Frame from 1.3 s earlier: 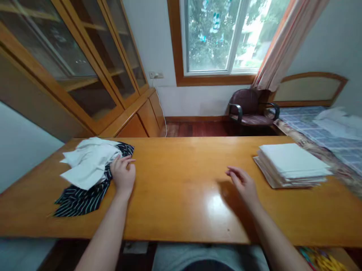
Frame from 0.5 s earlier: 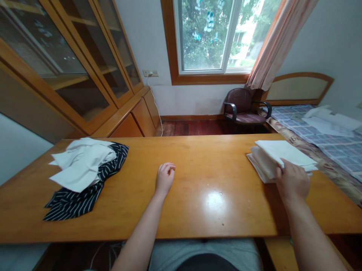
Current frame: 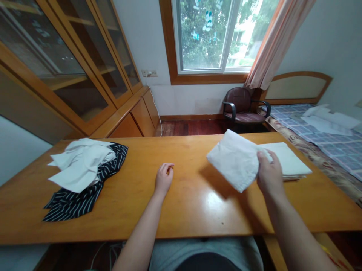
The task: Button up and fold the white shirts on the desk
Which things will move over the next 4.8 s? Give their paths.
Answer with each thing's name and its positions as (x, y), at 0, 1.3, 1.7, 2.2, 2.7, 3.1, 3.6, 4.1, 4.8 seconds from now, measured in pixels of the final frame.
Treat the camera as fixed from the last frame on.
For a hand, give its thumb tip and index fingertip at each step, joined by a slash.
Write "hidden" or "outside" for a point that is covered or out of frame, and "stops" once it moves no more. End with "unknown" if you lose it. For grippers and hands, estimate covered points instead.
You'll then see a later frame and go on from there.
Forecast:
white button-up shirt: hidden (179, 180) (172, 175) (189, 181) (182, 177) (188, 175) (188, 174) (193, 184) (192, 187)
left hand: (170, 169)/(174, 167) (163, 181)/(161, 175) (161, 178)/(156, 164) (178, 186)/(181, 180) (176, 187)/(178, 176) (174, 189)/(173, 176) (158, 193)/(166, 182) (140, 191)/(144, 190) (155, 170)/(157, 165)

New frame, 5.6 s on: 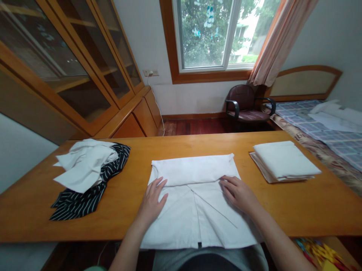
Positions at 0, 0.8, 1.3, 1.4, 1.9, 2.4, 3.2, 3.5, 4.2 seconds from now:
white button-up shirt: (196, 197) (195, 197) (194, 191) (194, 191) (196, 198) (199, 210) (196, 201) stops
left hand: (165, 192)/(167, 180) (164, 169)/(164, 162) (165, 158)/(165, 153) (170, 162)/(173, 160) (183, 186)/(185, 177) (182, 207)/(185, 204) (186, 170)/(189, 159) (188, 165)/(192, 161) (188, 171)/(192, 165)
right hand: (225, 188)/(218, 184) (216, 175)/(214, 168) (215, 166)/(211, 154) (214, 168)/(209, 160) (217, 183)/(212, 176) (217, 193)/(219, 198) (211, 169)/(207, 161) (207, 170)/(201, 165) (199, 160)/(196, 156)

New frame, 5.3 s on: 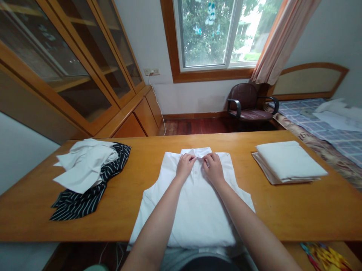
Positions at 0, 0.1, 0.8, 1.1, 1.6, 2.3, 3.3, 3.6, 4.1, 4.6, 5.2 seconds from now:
left hand: (195, 159)/(196, 159) (195, 159)/(195, 160) (196, 163)/(195, 164) (196, 164)/(194, 165) (195, 165)/(194, 165) (194, 166)/(193, 164) (194, 166)/(194, 165) (192, 166)/(193, 166) (190, 165)/(193, 162) (190, 167)/(196, 164) (194, 172)/(194, 173)
right hand: (205, 161)/(202, 161) (203, 162)/(201, 162) (197, 165)/(196, 166) (197, 165)/(197, 167) (197, 165)/(198, 167) (199, 165)/(198, 161) (199, 166)/(199, 166) (199, 166)/(198, 166) (210, 160)/(209, 158) (205, 169)/(199, 165) (209, 167)/(204, 163)

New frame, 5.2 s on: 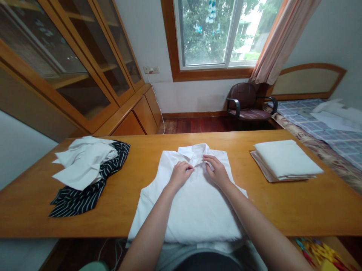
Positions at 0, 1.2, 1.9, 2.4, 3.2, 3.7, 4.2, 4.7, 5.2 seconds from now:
right hand: (208, 165)/(202, 161) (195, 170)/(195, 172) (195, 170)/(195, 172) (194, 171)/(194, 173) (194, 171)/(193, 173) (194, 171)/(193, 173) (196, 171)/(191, 163) (197, 171)/(192, 169) (201, 170)/(197, 169)

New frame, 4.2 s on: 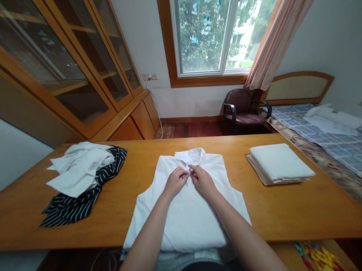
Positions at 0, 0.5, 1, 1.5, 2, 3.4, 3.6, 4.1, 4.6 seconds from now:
left hand: (187, 175)/(189, 176) (186, 178)/(191, 179) (183, 175)/(189, 176) (181, 172)/(186, 172) (184, 171)/(189, 170) (173, 182)/(176, 180) (197, 198)/(200, 188) (152, 174)/(153, 176) (169, 181)/(172, 178)
right hand: (194, 176)/(189, 168) (195, 175)/(189, 174) (199, 174)/(194, 174) (211, 190)/(204, 180) (206, 177)/(202, 169) (206, 169)/(202, 164) stops

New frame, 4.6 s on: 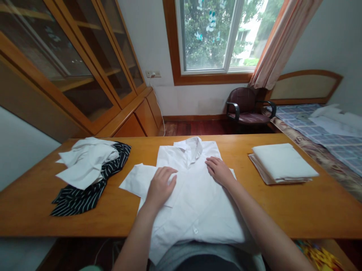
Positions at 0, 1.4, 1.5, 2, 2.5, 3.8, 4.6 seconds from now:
left hand: (172, 177)/(176, 174) (175, 176)/(176, 170) (175, 176)/(176, 170) (175, 177)/(176, 170) (181, 176)/(185, 175) (186, 177)/(186, 178) (186, 176)/(186, 177)
right hand: (208, 167)/(204, 164) (269, 154)/(270, 152) (253, 157)/(255, 156) (189, 177)/(188, 176) (189, 177)/(189, 176) (191, 175)/(191, 177) (191, 175)/(191, 177)

